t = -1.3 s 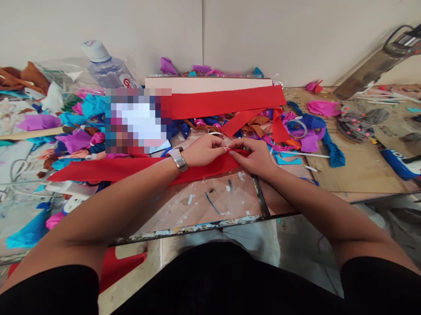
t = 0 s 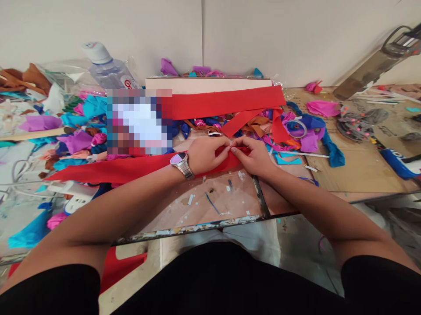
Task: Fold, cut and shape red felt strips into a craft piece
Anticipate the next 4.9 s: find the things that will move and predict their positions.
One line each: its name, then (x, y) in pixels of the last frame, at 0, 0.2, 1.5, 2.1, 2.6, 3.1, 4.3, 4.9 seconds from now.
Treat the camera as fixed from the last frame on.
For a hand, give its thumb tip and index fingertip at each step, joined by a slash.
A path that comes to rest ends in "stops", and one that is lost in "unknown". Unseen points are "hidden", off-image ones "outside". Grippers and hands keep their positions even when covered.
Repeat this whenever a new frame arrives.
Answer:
left hand: (228, 149)/(228, 150) (227, 150)/(227, 149) (226, 152)/(227, 151) (222, 151)/(223, 153) (221, 151)/(223, 154) (222, 154)/(221, 158) (218, 152)/(221, 154) (224, 146)/(219, 156)

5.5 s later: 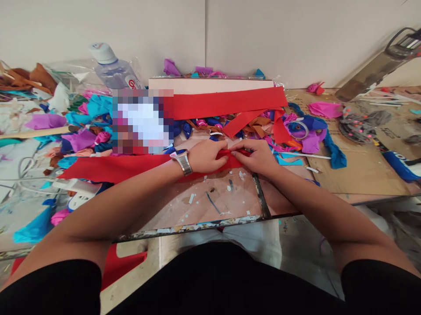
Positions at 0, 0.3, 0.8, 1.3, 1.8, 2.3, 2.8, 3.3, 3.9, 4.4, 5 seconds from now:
long red felt strip: (150, 163) (150, 163) (151, 163) (152, 160) (153, 158) (152, 160) (156, 156) (155, 155) (154, 157) stops
left hand: (226, 156)/(223, 156) (225, 152)/(223, 154) (227, 152)/(220, 157) (217, 145)/(215, 149) (210, 140)/(207, 141) (227, 153)/(223, 155) (218, 140)/(216, 140) (215, 141)/(218, 139) (222, 152)/(223, 152) (226, 150)/(224, 154) (225, 154)/(223, 157)

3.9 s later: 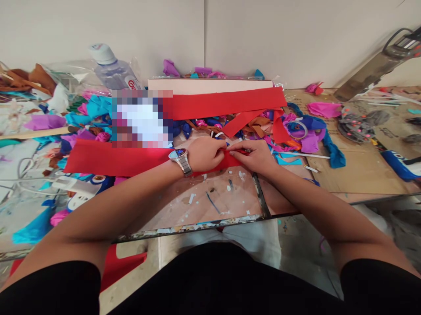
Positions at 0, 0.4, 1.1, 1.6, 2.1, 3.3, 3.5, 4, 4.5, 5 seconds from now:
left hand: (221, 152)/(223, 152) (225, 150)/(223, 155) (225, 154)/(222, 157) (225, 139)/(218, 152) (229, 146)/(221, 153) (230, 152)/(225, 156) stops

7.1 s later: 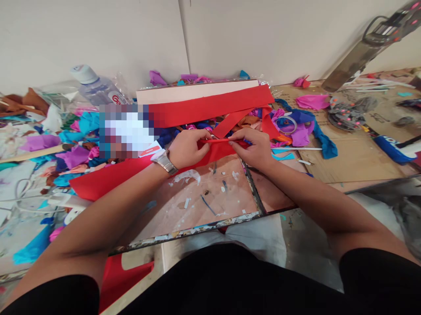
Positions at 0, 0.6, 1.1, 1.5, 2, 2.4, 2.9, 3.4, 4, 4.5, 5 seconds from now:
long red felt strip: (143, 164) (147, 161) (146, 163) (190, 151) (150, 157) (156, 169) (151, 162) (137, 168) stops
left hand: (208, 144)/(212, 144) (206, 148)/(214, 140) (211, 153)/(218, 145) (186, 150)/(197, 143) (148, 148)/(133, 152) (110, 144)/(94, 154) (213, 160)/(215, 157) (214, 156)/(213, 159) (213, 153)/(213, 157) (217, 151)/(213, 157) (218, 150)/(214, 156)
right hand: (231, 142)/(230, 142) (229, 145)/(226, 145) (226, 147)/(224, 146) (243, 126)/(244, 124) (223, 147)/(224, 145) (216, 157)/(215, 157) (220, 155)/(218, 155) (222, 156)/(217, 155) (222, 155)/(218, 154) stops

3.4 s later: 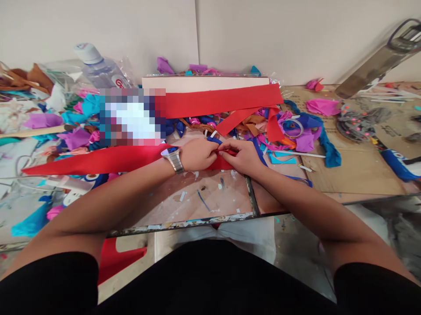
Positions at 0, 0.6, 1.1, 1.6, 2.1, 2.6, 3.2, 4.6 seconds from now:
left hand: (215, 152)/(213, 155) (214, 149)/(214, 154) (218, 148)/(214, 153) (219, 147)/(215, 152) (220, 147)/(216, 152) (220, 147)/(217, 150) (220, 147)/(219, 150) (221, 148)/(221, 150)

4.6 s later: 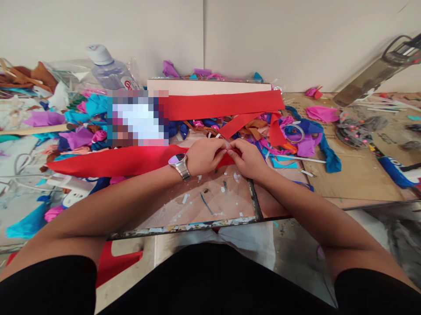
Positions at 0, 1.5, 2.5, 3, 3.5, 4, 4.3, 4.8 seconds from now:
long red felt strip: (143, 158) (144, 158) (145, 156) (145, 157) (147, 157) (151, 156) stops
left hand: (224, 151)/(224, 153) (223, 155)/(223, 156) (217, 151)/(219, 153) (216, 154)/(218, 156) (219, 159)/(217, 162) (219, 158)/(214, 165) (220, 158)/(215, 165) (221, 157)/(211, 164)
right hand: (229, 151)/(229, 153) (230, 154)/(229, 155) (230, 152)/(228, 153) (231, 154)/(230, 156) (224, 159)/(221, 159) stops

